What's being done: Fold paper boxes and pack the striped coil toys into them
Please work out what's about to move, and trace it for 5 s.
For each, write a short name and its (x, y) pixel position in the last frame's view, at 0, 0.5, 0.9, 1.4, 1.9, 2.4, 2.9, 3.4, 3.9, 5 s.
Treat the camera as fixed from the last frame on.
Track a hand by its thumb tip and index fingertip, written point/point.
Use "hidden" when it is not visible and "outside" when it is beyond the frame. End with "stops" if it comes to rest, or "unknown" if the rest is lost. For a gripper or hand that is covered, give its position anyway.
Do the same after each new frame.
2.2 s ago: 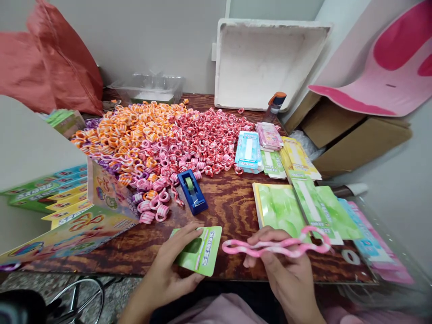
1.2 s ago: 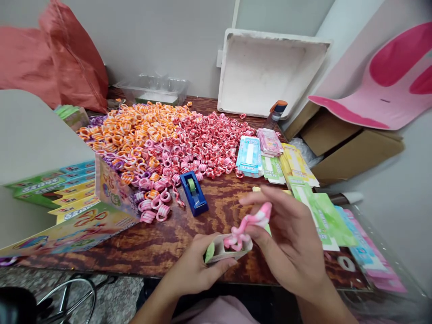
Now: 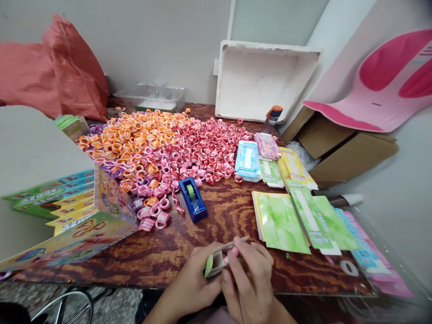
green paper box with window: (221, 259) (224, 261) (219, 272) (217, 258) (220, 259) (217, 266) (218, 268) (220, 269) (225, 267) (225, 268)
pink striped coil toy: (226, 259) (226, 261) (221, 266) (216, 253) hidden hidden hidden hidden hidden hidden
left hand: (229, 271)/(236, 252) (229, 271)/(234, 260) (201, 280)/(227, 259) (205, 247)/(217, 242) (211, 261)/(215, 250) (211, 262)/(213, 255) (211, 268)/(214, 262) (213, 268)/(218, 261) (216, 269)/(213, 243) (215, 277)/(211, 238)
right hand: (233, 271)/(224, 256) (235, 268)/(223, 260) (235, 270)/(242, 255) (230, 261)/(226, 258) (235, 260)/(236, 249) (234, 267)/(232, 269) (233, 270)/(231, 277) (236, 274)/(234, 280) (237, 274)/(233, 273) (233, 274)/(223, 251)

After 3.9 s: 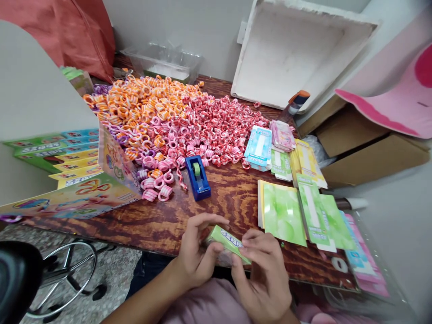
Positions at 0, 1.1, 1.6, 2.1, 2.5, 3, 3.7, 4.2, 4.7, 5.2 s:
green paper box with window: (228, 246) (229, 247) (195, 251) (201, 250) (204, 246) (203, 247) (203, 246) (202, 250) (193, 229) (198, 227)
left hand: (218, 245)/(218, 221) (217, 253)/(218, 216) (193, 226)/(189, 210) (203, 212)/(200, 192) (205, 210)/(205, 190) (206, 208)/(206, 189) (205, 210)/(205, 190) (196, 215)/(186, 197) (184, 236)/(163, 234) unknown
right hand: (238, 254)/(237, 252) (234, 253)/(229, 230) (201, 215)/(198, 208) (200, 182)/(199, 190) (207, 180)/(207, 189) (205, 198)/(204, 207) (212, 193)/(216, 200) (228, 199)/(230, 207) (203, 234)/(200, 238) (200, 228)/(208, 210)

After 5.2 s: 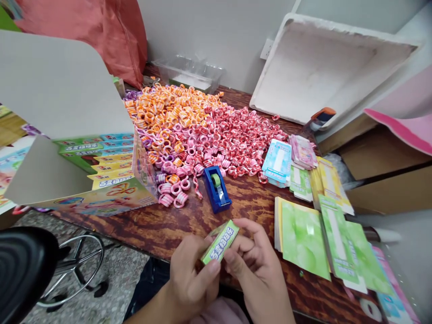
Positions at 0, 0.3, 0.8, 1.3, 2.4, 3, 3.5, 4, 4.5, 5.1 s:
green paper box with window: (219, 244) (220, 249) (221, 255) (186, 237) (184, 222) (189, 235) (194, 244) (195, 234) (213, 241) (220, 240)
pink striped coil toy: hidden hidden hidden (182, 234) (177, 221) (187, 234) (197, 247) hidden hidden hidden
right hand: (225, 247)/(230, 227) (223, 249)/(229, 226) (218, 255)/(230, 235) (242, 211)/(238, 212) (224, 205)/(223, 217) (222, 238)/(229, 216) (205, 264)/(225, 242) (230, 250)/(221, 267) (229, 248)/(240, 267) (241, 253)/(245, 270)

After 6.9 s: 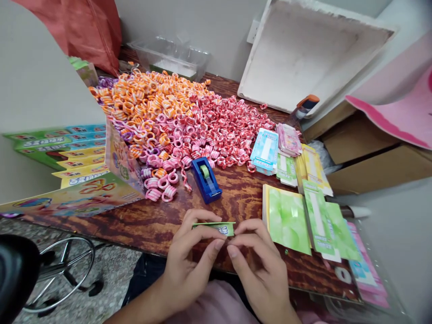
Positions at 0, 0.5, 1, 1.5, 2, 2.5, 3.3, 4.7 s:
green paper box with window: (215, 231) (217, 235) (218, 234) (218, 239) (185, 250) (197, 256) (211, 246) (214, 231)
pink striped coil toy: hidden hidden hidden hidden (184, 256) (197, 261) (212, 248) hidden
left hand: (218, 240)/(227, 241) (220, 242)/(234, 230) (219, 242)/(234, 233) (217, 250)/(238, 239) (194, 210)/(185, 194) (218, 218)/(211, 192) (216, 210)/(205, 198) (232, 240)/(222, 214)
right hand: (230, 247)/(227, 249) (243, 234)/(244, 249) (235, 229)/(239, 243) (235, 235)/(238, 243) (221, 194)/(221, 192) (217, 186)/(216, 191) (237, 204)/(235, 210) (243, 235)/(239, 210)

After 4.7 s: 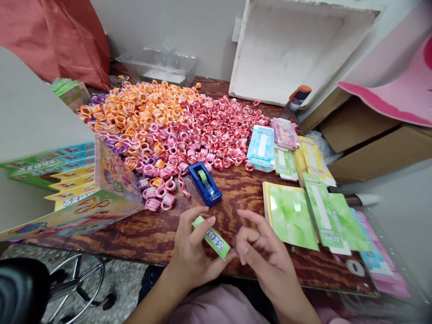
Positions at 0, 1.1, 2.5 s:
left hand: (231, 244)/(216, 220) (225, 235)/(216, 221) (90, 261)/(85, 238)
right hand: (239, 239)/(235, 213) (220, 235)/(222, 225) unknown

